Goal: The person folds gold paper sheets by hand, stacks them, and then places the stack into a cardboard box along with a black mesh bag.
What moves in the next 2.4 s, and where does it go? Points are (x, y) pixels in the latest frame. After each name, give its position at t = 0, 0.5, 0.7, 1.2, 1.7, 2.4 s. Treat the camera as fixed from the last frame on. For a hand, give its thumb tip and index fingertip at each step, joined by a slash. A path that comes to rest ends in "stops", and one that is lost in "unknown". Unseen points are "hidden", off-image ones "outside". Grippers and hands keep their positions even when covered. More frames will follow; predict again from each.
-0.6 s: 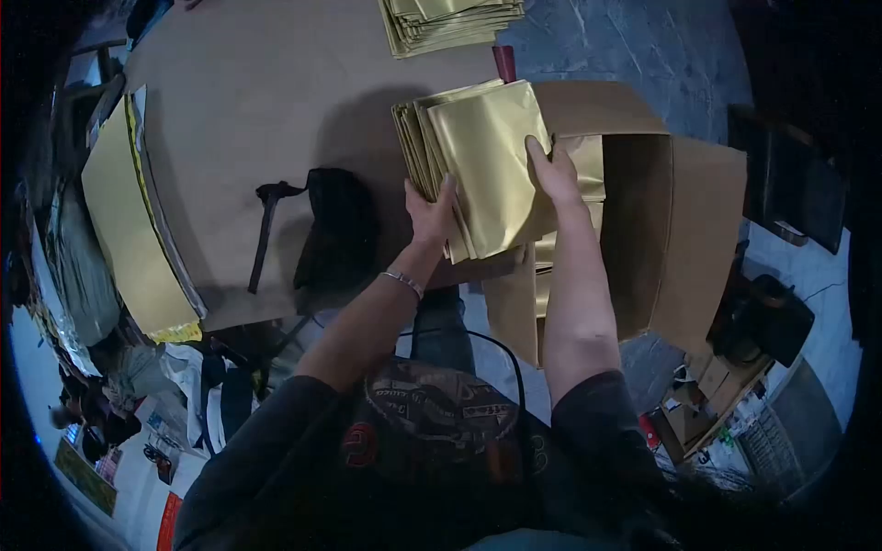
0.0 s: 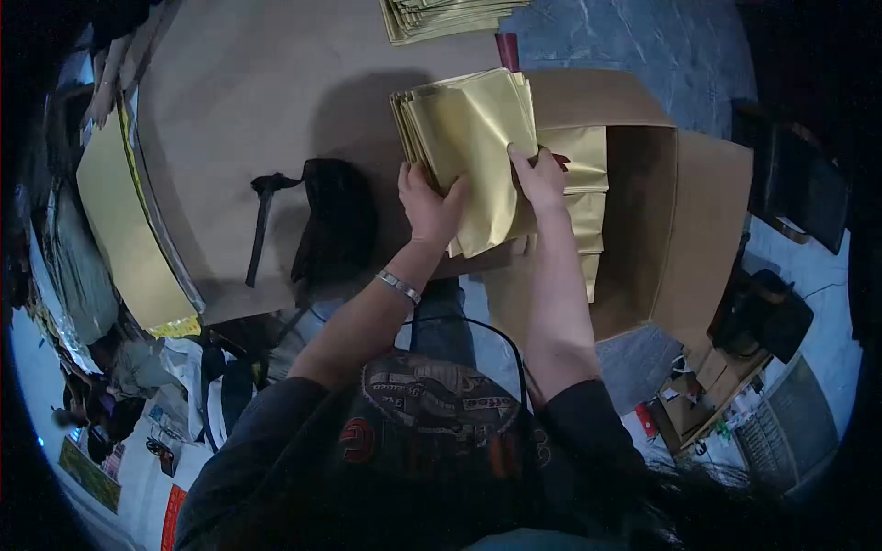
stack of folded gold paper sheets: (477, 157) (488, 162) (484, 162) (533, 264) (505, 166) (633, 258)
left hand: (462, 181)/(417, 161) (482, 176)/(453, 161) (470, 160)/(455, 150) (461, 260)/(487, 238) (464, 189)/(461, 155) (610, 264)/(611, 232)
right hand: (507, 147)/(533, 156) (510, 158)/(529, 161) (511, 165)/(535, 168) (526, 272)/(557, 240) (505, 214)/(524, 195) (631, 289)/(634, 281)

